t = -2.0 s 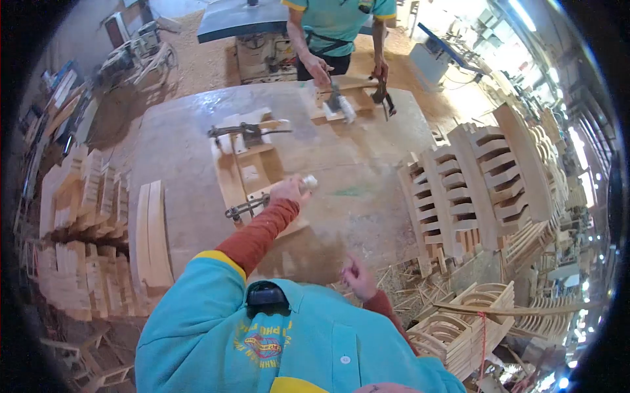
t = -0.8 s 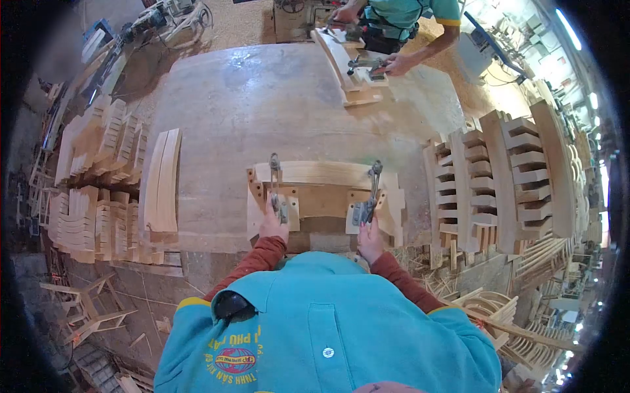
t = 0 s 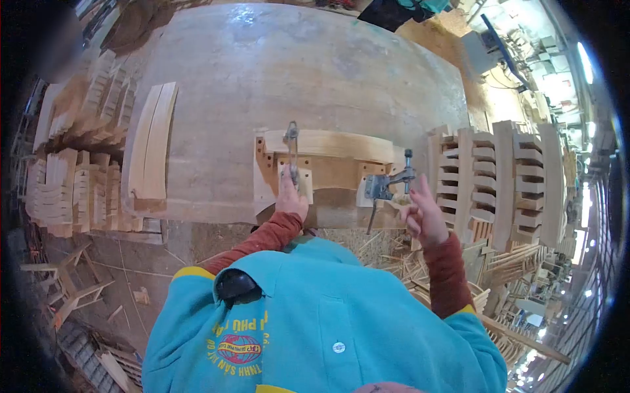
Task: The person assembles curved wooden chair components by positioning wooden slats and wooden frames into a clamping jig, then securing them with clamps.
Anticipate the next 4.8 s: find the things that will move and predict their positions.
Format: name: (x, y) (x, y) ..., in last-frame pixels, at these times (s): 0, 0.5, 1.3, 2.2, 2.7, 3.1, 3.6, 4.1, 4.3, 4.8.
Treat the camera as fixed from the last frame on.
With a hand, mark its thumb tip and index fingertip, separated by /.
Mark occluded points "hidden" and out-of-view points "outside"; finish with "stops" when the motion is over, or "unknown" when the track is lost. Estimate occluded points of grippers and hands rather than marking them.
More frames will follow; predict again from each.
curved wooden slat: (333, 144) (330, 144) (325, 143) (417, 152) (416, 167) (416, 188) stops
curved wooden slat: hidden hidden hidden hidden hidden (569, 218) (556, 187) (522, 188) (495, 187) (360, 113)
left hand: (299, 191)/(286, 165) (286, 172)/(264, 158) (284, 172)/(261, 157) (214, 214)/(210, 204) (235, 206)/(230, 194) (218, 170)/(218, 157) (223, 177)/(223, 164) (411, 130)/(426, 105) (413, 138)/(400, 147) (335, 93)/(326, 96)
right hand: (414, 193)/(411, 179) (294, 200)/(288, 212) (331, 157)/(340, 136) (410, 165)/(424, 146) (415, 184)/(425, 169) (558, 203)/(564, 199) (551, 212)/(560, 210) (540, 209)/(541, 198) (516, 210)/(517, 202) (409, 216)/(417, 203)

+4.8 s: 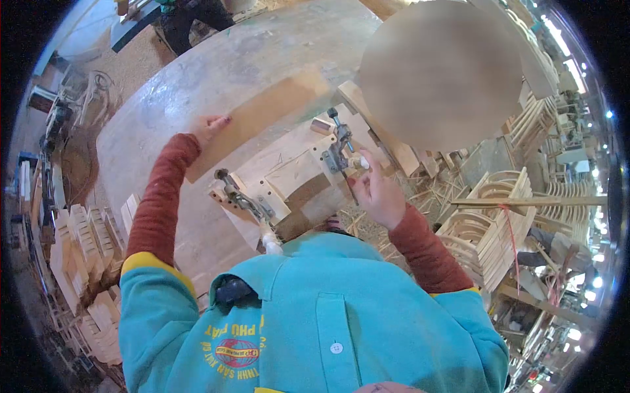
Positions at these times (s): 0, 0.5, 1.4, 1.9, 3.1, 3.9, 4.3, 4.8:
wooden jig with two white-handled clamps: (293, 177) (293, 177) (293, 177) (293, 177) (289, 168) (290, 168) (292, 167) (280, 151)
curved wooden slat: (258, 118) (281, 142) (265, 150) (277, 142) (270, 151) (280, 146) (280, 146) (257, 135)
left hand: (228, 119)/(228, 124) (261, 144)/(264, 144) (251, 156)/(258, 151) (251, 155)/(257, 150) (242, 217)/(238, 213) (268, 220)/(250, 217) (273, 218)/(253, 215) (286, 196)/(273, 197)
right hand: (361, 176)/(362, 157) (357, 152)/(353, 142) (371, 177)/(364, 166) (365, 185)/(361, 172) (335, 174)/(340, 156) (331, 180)/(332, 165) (330, 184)/(334, 166) (320, 130)/(319, 118)

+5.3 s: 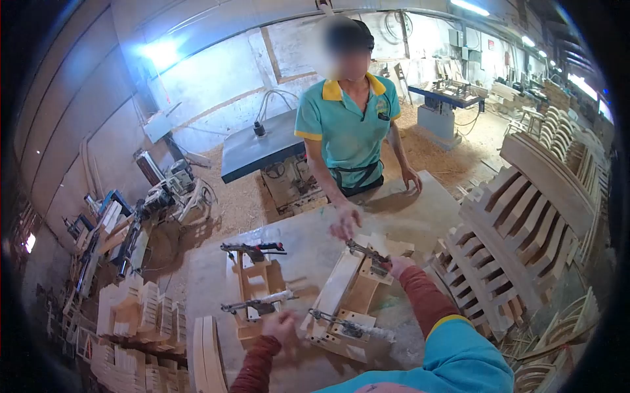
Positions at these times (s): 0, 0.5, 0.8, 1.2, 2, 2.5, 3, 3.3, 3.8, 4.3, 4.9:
wooden jig with two white-handled clamps: (356, 295) (353, 277) (327, 251) (327, 251) (327, 251) (327, 251) (327, 251) (327, 251) (327, 251) (327, 251) hidden
wooden jig with a black-and-red clamp handle: (256, 285) (250, 283) (250, 281) (253, 296) (290, 358) (338, 353) (342, 348) (340, 353) (347, 350) stops
curved wooden slat: (335, 285) (341, 274) (342, 233) (342, 233) (342, 233) (342, 233) (342, 233) (342, 233) (342, 233) (342, 233) hidden
curved wooden slat: (235, 287) (233, 284) (232, 281) (231, 296) (265, 353) (324, 342) (329, 340) (323, 344) (320, 343) (311, 345) (315, 339)
left hand: (296, 317)/(294, 310) (284, 285)/(279, 285) (286, 286)/(281, 291) (287, 306)/(281, 311) outside/(249, 392) (305, 381)/(280, 366) (307, 374)/(288, 360) (306, 376)/(288, 360) (276, 360)/(263, 356) (289, 367)/(276, 361) (300, 366)/(286, 359)
right hand: (385, 264)/(391, 262) (394, 255)/(401, 250) (405, 274)/(410, 257) (361, 310)/(352, 296) (298, 336)/(302, 330) (372, 354)/(374, 344) (386, 355)/(384, 360) (386, 361)/(383, 366) outside (313, 386)/outside (297, 391)/outside

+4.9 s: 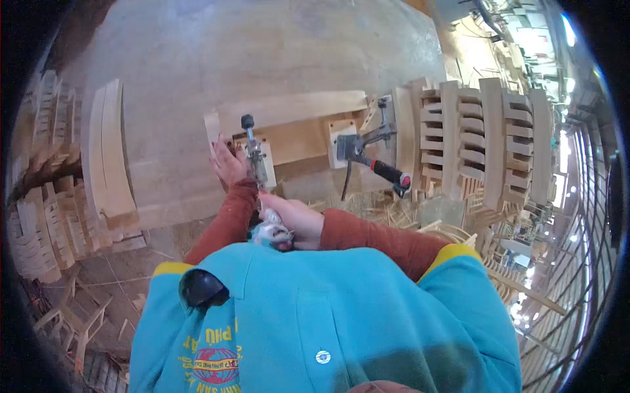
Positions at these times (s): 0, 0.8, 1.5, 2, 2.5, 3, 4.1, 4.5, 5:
curved wooden slat: (405, 136) (405, 136) (405, 136) (405, 136) (405, 136) (404, 134) (298, 17) (311, 101) (313, 108)
curved wooden slat: (293, 106) (310, 104) (67, 156) (80, 145) (99, 136) stops
left hand: (238, 148)/(220, 135) (266, 124)/(264, 92) (91, 185)/(74, 184) (102, 182)/(84, 181) (103, 168)/(91, 166) (140, 190)/(138, 181) (305, 1)/outside (290, 91)/(300, 83) (292, 101)/(301, 93)
right hand: (263, 191)/(261, 220) (396, 209)/(387, 203) (399, 161)/(386, 153) (398, 164)/(387, 154) (396, 164)/(408, 154) (394, 166)/(416, 167) (402, 177)/(412, 158) (405, 161)/(409, 151) (405, 160)/(404, 156)

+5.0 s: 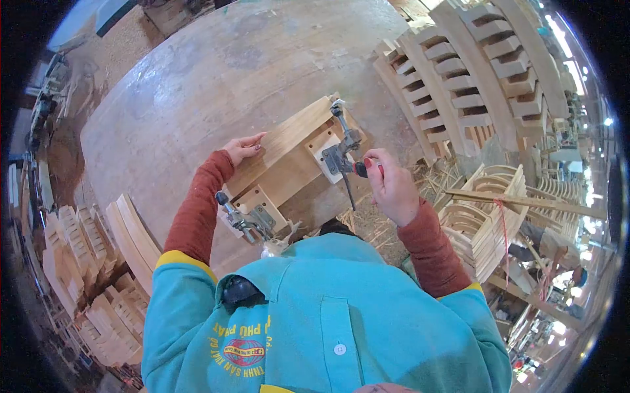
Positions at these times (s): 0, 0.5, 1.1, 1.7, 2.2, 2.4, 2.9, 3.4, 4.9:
wooden jig with a black-and-red clamp handle: (287, 172) (299, 170) (296, 169) (291, 169) (286, 172) (283, 178) (284, 168) (286, 176) (316, 5)
curved wooden slat: (278, 145) (287, 142) (288, 140) (288, 138) (262, 158) (256, 166) (269, 151) (267, 155) outside
left hand: (259, 149)/(265, 134) (259, 149)/(265, 134) (259, 150)/(263, 134) (260, 151)/(264, 138) (242, 237)/(250, 240) (281, 254)/(259, 237) (279, 230)/(271, 224) (272, 227)/(262, 218) (233, 205)/(231, 201)
right hand: (370, 164)/(371, 158) (378, 169)/(378, 164) (382, 206)/(377, 196) (343, 194)/(350, 164) (342, 188)/(341, 177) (341, 188)/(341, 185) (340, 188)/(341, 182) (339, 185)/(340, 180) (372, 12)/outside

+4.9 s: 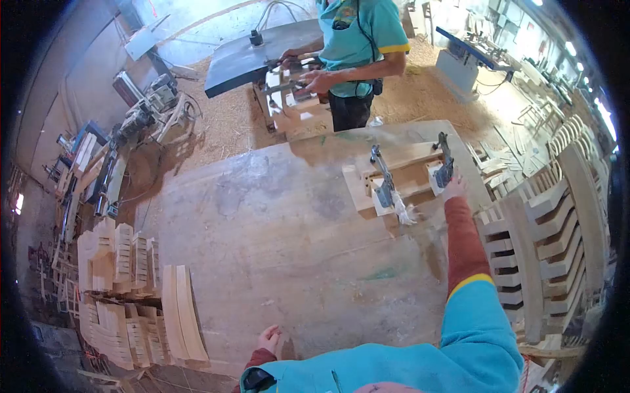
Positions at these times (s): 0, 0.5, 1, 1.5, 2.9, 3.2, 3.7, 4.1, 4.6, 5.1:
wooden jig with two white-handled clamps: (293, 98) (293, 98) (282, 226) (284, 276) (353, 342) (353, 342) (332, 351) (338, 337) (335, 334) (347, 343)
wooden jig with a black-and-red clamp handle: (402, 179) (407, 212) (407, 212) (407, 212) (407, 212) (407, 212) (407, 212) hidden hidden hidden
curved wooden slat: hidden (263, 200) (256, 244) (251, 291) (353, 323) (352, 323) (330, 327) (338, 311) (335, 313) (357, 319)
left hand: (278, 332)/(277, 326) (280, 281)/(280, 269) (312, 243)/(310, 236) (289, 325)/(298, 318) (311, 359)/(295, 339) (308, 361)/(296, 342) (296, 356)/(286, 341) (295, 329)/(278, 322) (297, 329)/(278, 320) (302, 328)/(284, 318)
right hand: (451, 183)/(458, 168) (419, 330)/(423, 312) (418, 374)/(426, 357) (377, 356)/(377, 336) (388, 368)/(396, 353) (394, 355)/(389, 355) (385, 389)/(391, 367) (321, 392)/(319, 384) (299, 367)/(296, 379) (336, 327)/(336, 317)

